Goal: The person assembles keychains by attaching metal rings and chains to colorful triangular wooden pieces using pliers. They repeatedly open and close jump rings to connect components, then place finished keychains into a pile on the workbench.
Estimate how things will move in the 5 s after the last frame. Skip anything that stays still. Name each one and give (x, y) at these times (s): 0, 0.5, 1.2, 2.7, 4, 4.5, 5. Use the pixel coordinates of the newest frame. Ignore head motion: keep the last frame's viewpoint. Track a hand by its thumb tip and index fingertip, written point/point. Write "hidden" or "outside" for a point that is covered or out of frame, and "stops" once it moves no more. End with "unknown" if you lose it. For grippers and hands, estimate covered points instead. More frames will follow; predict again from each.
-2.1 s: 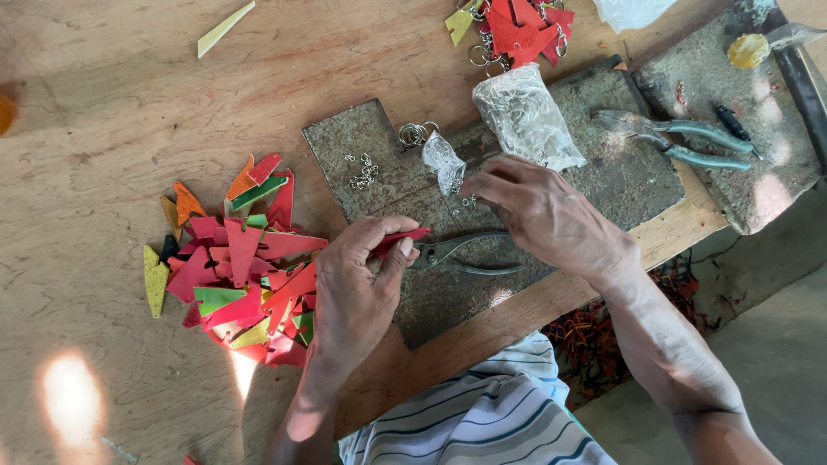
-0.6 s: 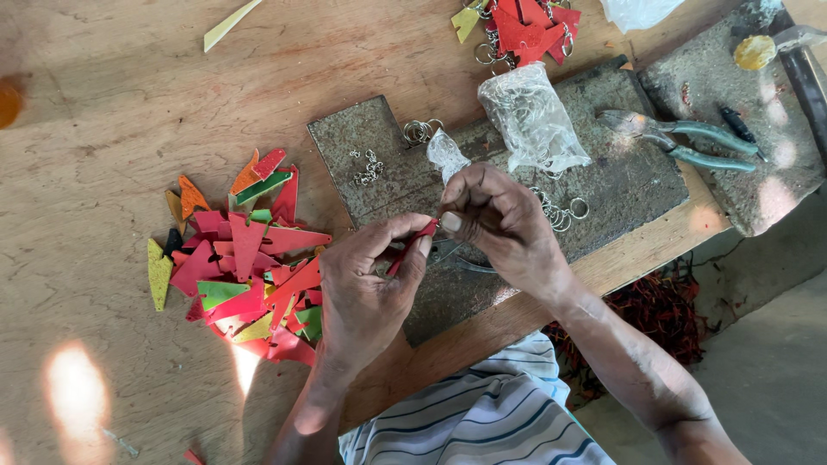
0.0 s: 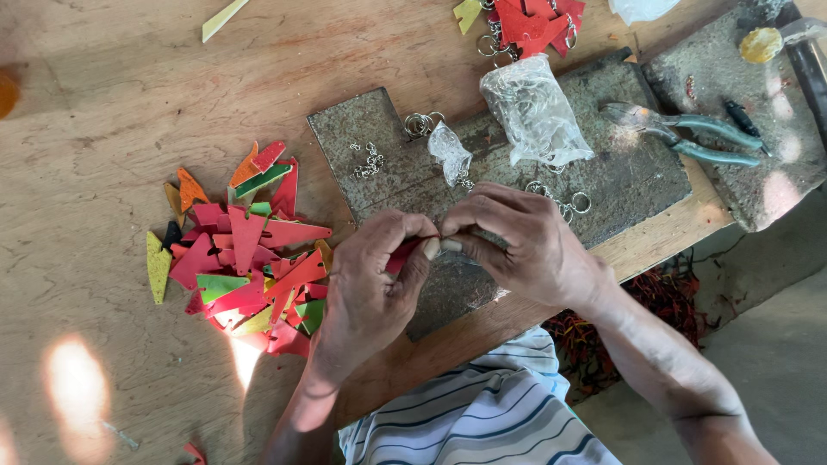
red triangular wooden piece: (402, 256) (456, 265) (445, 299) (422, 276) (414, 280) (413, 273) (431, 269)
metal key ring with short chain: hidden hidden hidden (492, 205) (442, 218) (425, 234) hidden
small metal jump ring: (439, 236) (454, 232) (462, 272) (436, 238) (426, 231) (422, 231) hidden
left hand: (439, 240)/(430, 235) (442, 247)/(447, 235) (462, 285)/(461, 275) (427, 243)/(429, 244) (421, 238)/(417, 239) (418, 241)/(419, 234) (433, 255)/(443, 236)
right hand: (452, 240)/(453, 230) (468, 241)/(473, 228) (470, 277)/(477, 267) (504, 195)/(507, 190) (452, 202)/(458, 195) (428, 242)/(427, 227) (436, 253)/(433, 241)

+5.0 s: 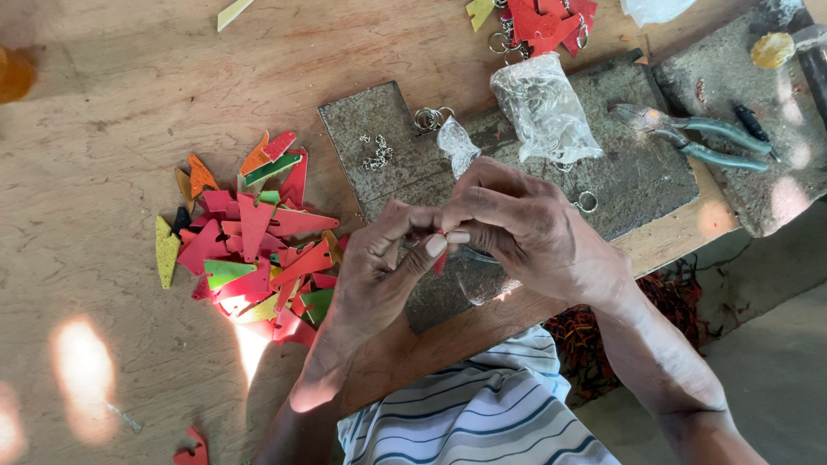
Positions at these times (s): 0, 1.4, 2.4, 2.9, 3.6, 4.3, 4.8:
red triangular wooden piece: (441, 258) (428, 218) hidden hidden hidden hidden hidden
dark gray slip-joint pliers: (473, 251) (495, 229) (485, 225) stops
left hand: (444, 243)/(454, 225) (424, 223)/(425, 203) (428, 235)/(434, 204) (427, 241)/(429, 214) (434, 240)/(438, 221) (433, 242)/(439, 213) (433, 247)/(439, 237)
right hand: (447, 241)/(445, 228) (505, 245)/(486, 207) (503, 245)/(479, 196) (508, 243)/(493, 209) (516, 231)/(497, 192) (513, 230)/(499, 200) (495, 214)/(502, 202)

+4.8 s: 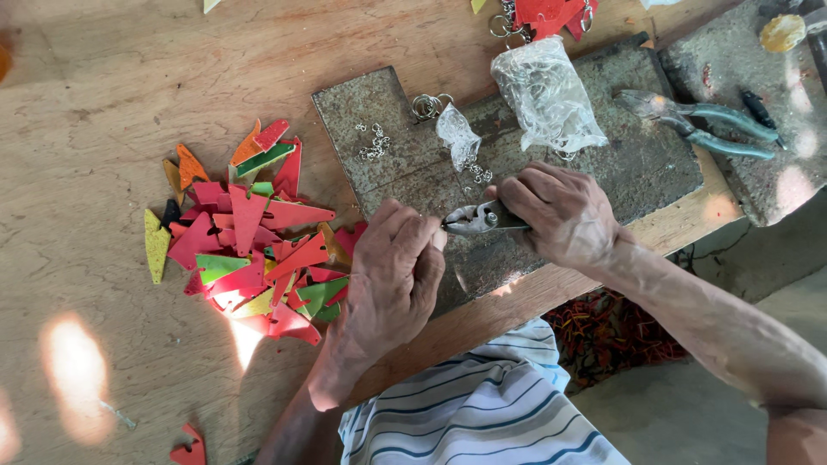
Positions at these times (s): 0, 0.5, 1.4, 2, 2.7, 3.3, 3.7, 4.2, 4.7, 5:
dark gray slip-joint pliers: (490, 218) (502, 208) (478, 208) (505, 195) (502, 271) (512, 272) (514, 270) stops
left hand: (434, 241)/(441, 232) (441, 226)/(441, 217) (425, 234)/(427, 213) (433, 221)/(442, 209) (415, 252)/(453, 210) (427, 257)/(461, 223) (427, 264)/(464, 223) (437, 262)/(466, 226) stops
right hand: (496, 207)/(503, 194) (518, 202)/(518, 180) (501, 201)/(497, 185) (519, 199)/(517, 195) (512, 289)/(481, 314) (529, 286)/(506, 325) (530, 284)/(516, 324) (532, 285)/(554, 317) (531, 295)/(541, 321) (532, 291)/(520, 329)

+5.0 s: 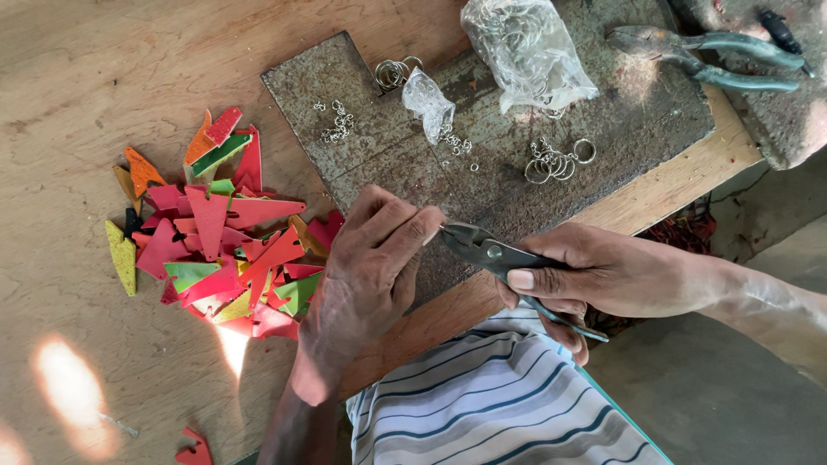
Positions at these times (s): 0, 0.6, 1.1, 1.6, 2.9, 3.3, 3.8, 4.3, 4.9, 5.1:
dark gray slip-joint pliers: (501, 256) (500, 246) (513, 183) (465, 176) (497, 251) (501, 246) (497, 241) stops
left hand: (413, 252)/(440, 207) (428, 256)/(439, 227) (422, 215)/(429, 205) (420, 225)/(427, 188) (418, 224)/(437, 203) (414, 243)/(444, 204) (428, 245)/(441, 198) (425, 247)/(440, 206) stops
right hand: (516, 274)/(508, 313) (516, 273)/(548, 284) (526, 244)/(509, 235) (461, 217)/(444, 214) (529, 280)/(480, 279) (531, 270)/(503, 281) (522, 261)/(544, 294) (510, 259)/(558, 286) (508, 254)/(566, 284) (528, 255)/(565, 281)

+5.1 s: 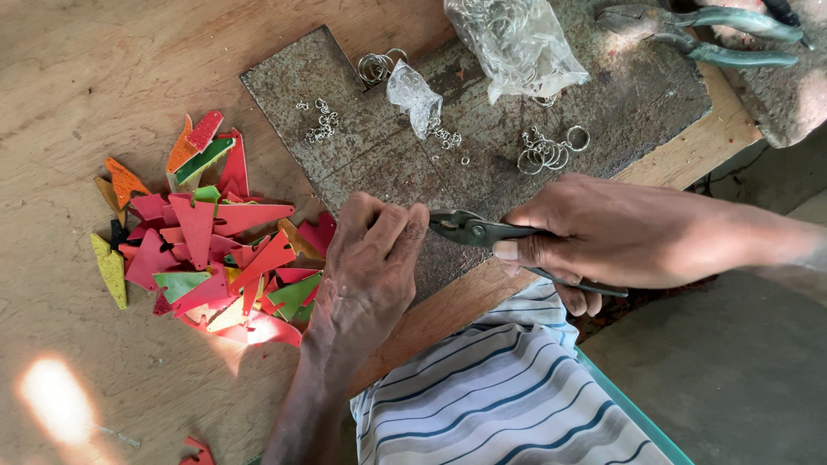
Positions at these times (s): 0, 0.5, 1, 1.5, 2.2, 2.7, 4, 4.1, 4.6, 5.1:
red triangular wooden piece: hidden hidden (374, 260) hidden hidden hidden hidden hidden (419, 218) (419, 224)
dark gray slip-joint pliers: (486, 232) (486, 230) (476, 165) (450, 156) (451, 144) (439, 173) (440, 172) (441, 169) (443, 159) (459, 162)
left hand: (413, 241)/(425, 199) (416, 241)/(428, 207) (416, 216)/(420, 190) (413, 239)/(420, 183) (409, 232)/(415, 189) (412, 237)/(417, 198) (421, 242)/(422, 219) (421, 239)/(423, 218) (417, 227)/(408, 207) (415, 240)/(409, 220)
right hand: (521, 249)/(560, 274) (512, 249)/(560, 265) (463, 221)/(458, 208) (437, 208)/(430, 207) (460, 218)/(447, 205) (441, 214)/(439, 201) (463, 228)/(454, 221) (463, 227)/(449, 220) (451, 211)/(447, 209) (448, 229)/(448, 218)

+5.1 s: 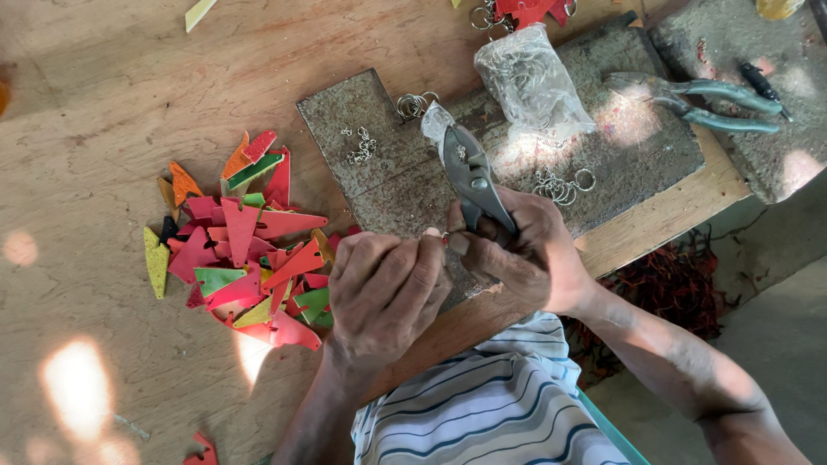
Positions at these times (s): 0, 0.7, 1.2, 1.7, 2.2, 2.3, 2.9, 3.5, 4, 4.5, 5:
red triangular wooden piece: (443, 240) (456, 263) (459, 259) (461, 261) (435, 242) (437, 229) (450, 209) outside stops
dark gray slip-joint pliers: (481, 190) (475, 241) (475, 239) (477, 238) (475, 211) (459, 216) (444, 213) (423, 209) stops
small metal jump ring: hidden (462, 256) (466, 253) (467, 255) (440, 232) (441, 222) hidden hidden hidden hidden hidden
red triangular wooden piece: hidden hidden hidden hidden hidden hidden hidden (298, 227) (366, 205) (378, 210) (378, 212)
left hand: (438, 255)/(437, 235) (452, 267)/(446, 248) (453, 265)/(447, 246) (458, 265)/(449, 247) (431, 240)/(424, 230) (432, 234)/(424, 217) (439, 226)/(435, 199) (295, 234)/(295, 220) (374, 201)/(365, 190) (393, 200)/(395, 182) (397, 203)/(395, 185)
right hand: (468, 248)/(468, 239) (454, 223)/(470, 192) (454, 208)/(467, 195) (451, 208)/(462, 202) (482, 221)/(489, 186) (467, 234)/(475, 192) (451, 226)/(435, 189) (508, 119)/(495, 93) (489, 198)/(478, 175) (472, 184)/(457, 173) (451, 180)/(445, 173)

